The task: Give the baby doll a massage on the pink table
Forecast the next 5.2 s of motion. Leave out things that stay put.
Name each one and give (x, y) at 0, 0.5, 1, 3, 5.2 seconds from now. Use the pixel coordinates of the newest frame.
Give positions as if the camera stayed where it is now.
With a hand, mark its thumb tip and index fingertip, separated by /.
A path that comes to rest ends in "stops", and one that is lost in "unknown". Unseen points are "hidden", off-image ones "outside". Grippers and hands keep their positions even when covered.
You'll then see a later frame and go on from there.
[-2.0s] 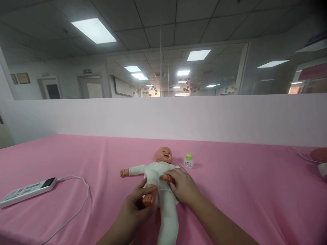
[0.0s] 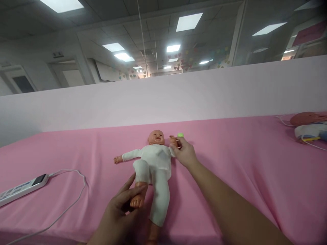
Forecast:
right hand: (172, 145)/(173, 140) (188, 149)/(191, 147) (174, 145)/(175, 137) (191, 150)/(194, 153) outside/(166, 223)

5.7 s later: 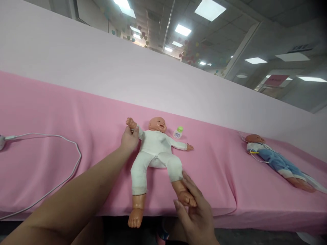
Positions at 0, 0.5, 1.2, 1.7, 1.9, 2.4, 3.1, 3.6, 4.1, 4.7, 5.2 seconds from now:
left hand: (138, 128)/(137, 128) (151, 141)/(151, 134) (128, 128)/(131, 129) (154, 138)/(155, 132) (156, 141)/(159, 135) (150, 136)/(150, 127) (137, 130)/(134, 128) (153, 143)/(160, 134) (152, 142)/(157, 132) (134, 128)/(134, 129) (147, 132)/(146, 126)
right hand: (177, 199)/(182, 178) (163, 156)/(164, 144) (174, 214)/(170, 196) (178, 193)/(179, 174) (173, 172)/(176, 157) (170, 166)/(173, 154) (171, 212)/(169, 194) (171, 179)/(173, 162) (163, 163)/(165, 151) (173, 210)/(175, 191) (174, 203)/(176, 184)

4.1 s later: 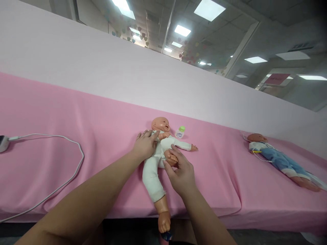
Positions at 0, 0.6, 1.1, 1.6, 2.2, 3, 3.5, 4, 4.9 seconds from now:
left hand: (155, 141)/(159, 131) (136, 128)/(135, 129) (150, 131)/(148, 125) (156, 140)/(162, 136) (141, 128)/(141, 128) (158, 140)/(160, 133) (157, 141)/(160, 133) (140, 128)/(140, 130) (158, 143)/(164, 136)
right hand: (167, 162)/(169, 150) (178, 209)/(179, 191) (178, 202)/(180, 183) (169, 161)/(171, 149) (185, 193)/(187, 175) (179, 177)/(181, 161) (172, 161)/(176, 147) (183, 208)/(185, 188) (178, 168)/(182, 155)

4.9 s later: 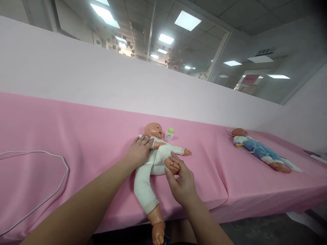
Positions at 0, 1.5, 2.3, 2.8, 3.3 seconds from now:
left hand: (148, 148)/(153, 140) (146, 149)/(150, 141) (133, 136)/(133, 137) (120, 138)/(108, 133) (119, 139)/(114, 133)
right hand: (167, 170)/(170, 157) (173, 194)/(176, 175) (176, 203)/(177, 185) (174, 226)/(171, 207) (180, 221)/(182, 194)

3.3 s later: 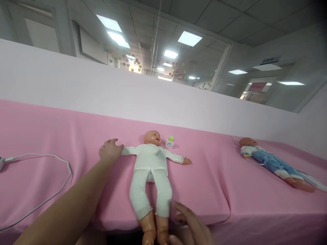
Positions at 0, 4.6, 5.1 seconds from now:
right hand: (173, 232)/(176, 203) (159, 150)/(158, 152) (160, 151)/(160, 153)

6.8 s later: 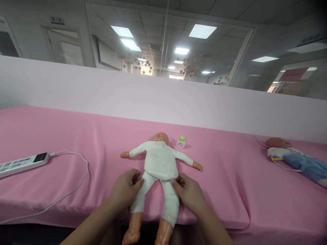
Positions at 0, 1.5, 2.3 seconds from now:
baby doll in white outfit: (160, 165) (159, 160) (158, 159)
left hand: (143, 178)/(143, 178) (158, 165)/(161, 162) (156, 170)/(160, 156)
right hand: (173, 179)/(174, 180) (161, 173)/(162, 161) (160, 168)/(162, 156)

